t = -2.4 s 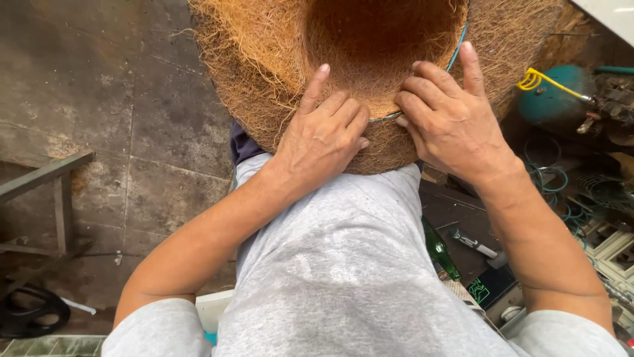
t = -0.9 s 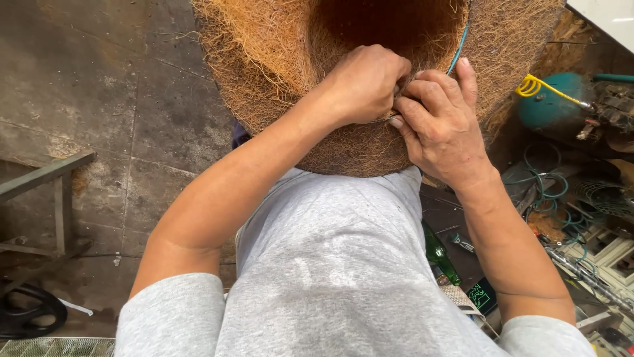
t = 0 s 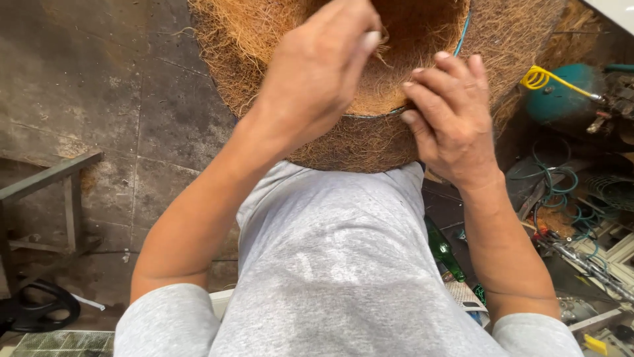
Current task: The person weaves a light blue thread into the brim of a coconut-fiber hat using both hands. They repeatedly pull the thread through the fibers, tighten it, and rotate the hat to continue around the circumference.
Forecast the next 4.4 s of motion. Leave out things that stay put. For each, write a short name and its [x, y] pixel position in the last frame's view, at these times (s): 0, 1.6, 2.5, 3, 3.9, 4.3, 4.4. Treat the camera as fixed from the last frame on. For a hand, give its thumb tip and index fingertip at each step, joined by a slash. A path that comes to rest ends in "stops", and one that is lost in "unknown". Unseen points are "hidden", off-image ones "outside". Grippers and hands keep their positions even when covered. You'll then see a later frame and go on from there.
brown coconut-fiber hat: [388, 38] [371, 43] [369, 58] stops
left hand: [373, 33]/[371, 39] [278, 152]/[257, 166] [331, 134]/[340, 130] [322, 113]/[324, 127] [337, 111]/[336, 124] [342, 120]/[343, 126] [347, 150]/[349, 149]
right hand: [408, 110]/[409, 87] [577, 1]/outside [367, 111]/[372, 113] [359, 119]/[368, 117] [373, 119]/[367, 105] [372, 109]/[369, 106] [370, 108]/[370, 106]

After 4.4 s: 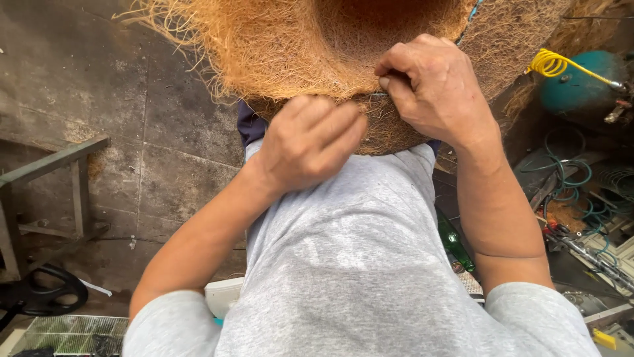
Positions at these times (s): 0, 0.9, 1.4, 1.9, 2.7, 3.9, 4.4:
left hand: [360, 119]/[363, 118] [367, 145]/[380, 92] [361, 113]/[387, 87] [373, 84]/[385, 85] [380, 85]/[388, 82] [354, 93]/[377, 67] [359, 91]/[378, 69]
right hand: [385, 79]/[384, 77] [394, 72]/[384, 68] [409, 80]/[399, 77] [410, 78]/[405, 74] [395, 88]/[392, 82] [383, 96]/[379, 85] [382, 102]/[384, 83]

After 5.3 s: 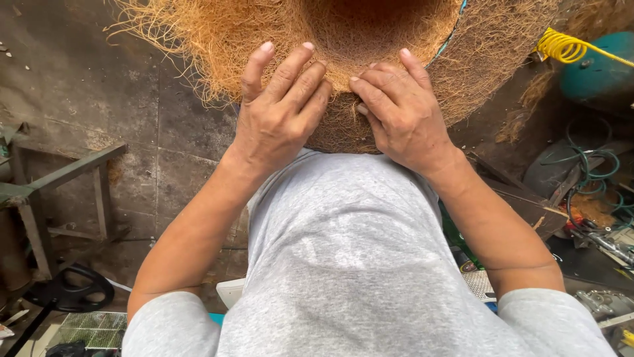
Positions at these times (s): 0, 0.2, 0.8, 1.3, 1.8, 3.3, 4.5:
brown coconut-fiber hat: [374, 22] [375, 19] [377, 7] outside outside [378, 6] [377, 3]
left hand: [326, 80]/[330, 84] [323, 77]/[326, 81] [278, 91]/[280, 77] [305, 127]/[309, 121] [312, 126]/[322, 113] [318, 104]/[335, 79] [327, 104]/[333, 81]
right hand: [361, 98]/[353, 82] [355, 99]/[353, 82] [347, 106]/[344, 81] [335, 106]/[337, 79] [338, 95]/[344, 87] [342, 110]/[338, 79] [367, 98]/[360, 82]

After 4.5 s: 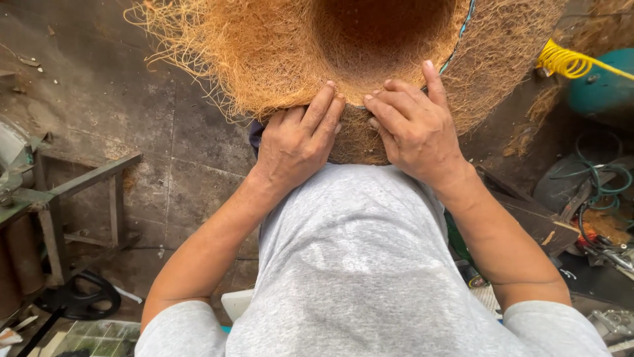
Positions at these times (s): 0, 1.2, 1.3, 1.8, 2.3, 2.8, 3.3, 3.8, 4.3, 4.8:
left hand: [336, 120]/[341, 98] [355, 125]/[367, 116] [356, 124]/[370, 114] [353, 122]/[368, 110] [354, 123]/[365, 100] [350, 125]/[369, 102] [378, 130]/[386, 105] [377, 125]/[383, 108] [327, 124]/[336, 116] [320, 116]/[331, 109]
right hand: [373, 114]/[366, 99] [375, 119]/[381, 93] [376, 119]/[381, 95] [375, 118]/[376, 96] [371, 119]/[372, 98] [380, 125]/[388, 96] [389, 124]/[390, 97] [384, 125]/[391, 97] [368, 124]/[372, 100] [338, 119]/[340, 94]

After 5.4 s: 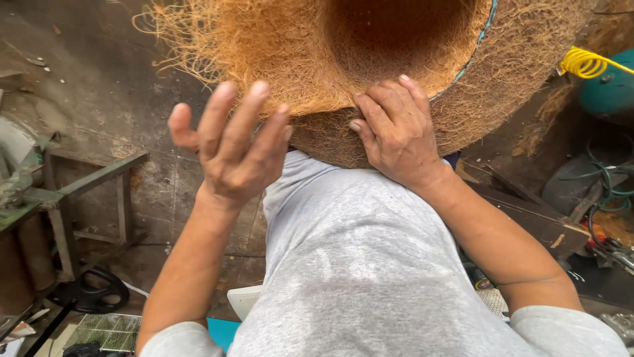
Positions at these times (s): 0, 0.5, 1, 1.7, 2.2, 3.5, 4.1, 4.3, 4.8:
brown coconut-fiber hat: [401, 34] [405, 26] [402, 26] [402, 29] [401, 27] [405, 32] outside [352, 6] [344, 49]
left hand: [287, 119]/[287, 104] [305, 132]/[275, 101] [295, 96]/[248, 79] [272, 89]/[219, 79] [266, 89]/[216, 81] [384, 132]/[388, 116] [260, 126]/[210, 101] [182, 69]/[132, 20] outside
right hand: [352, 120]/[357, 96] [342, 127]/[350, 94] [343, 126]/[353, 95] [342, 131]/[354, 93] [340, 139]/[352, 91] [397, 131]/[417, 98] [568, 17]/outside [494, 112]/[500, 60] [514, 156]/[478, 113]

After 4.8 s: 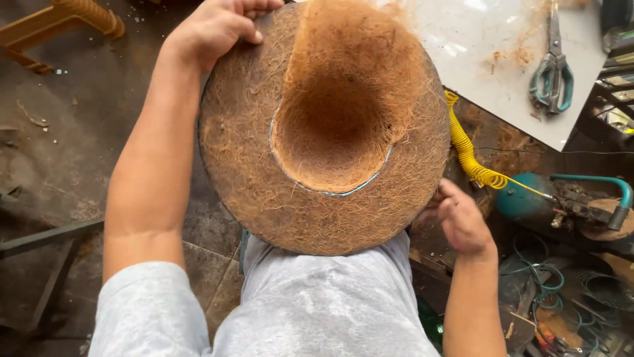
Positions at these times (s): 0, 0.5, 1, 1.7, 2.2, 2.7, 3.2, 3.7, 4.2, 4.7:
brown coconut-fiber hat: [329, 129] [338, 113] [350, 113] [352, 108] [352, 106] [356, 108] [358, 109] [356, 114] stops
left hand: [255, 41]/[283, 10] [312, 15]/[311, 33] [287, 56]/[274, 20] [272, 88]/[230, 50] unknown
right hand: [447, 203]/[422, 180] [394, 207]/[390, 203] [398, 208]/[396, 218] [436, 146]/[467, 123] [415, 191]/[426, 183] [401, 210]/[404, 206] [376, 192]/[386, 161] [372, 168]/[385, 165] [379, 160]/[389, 164] [390, 185]/[374, 163]

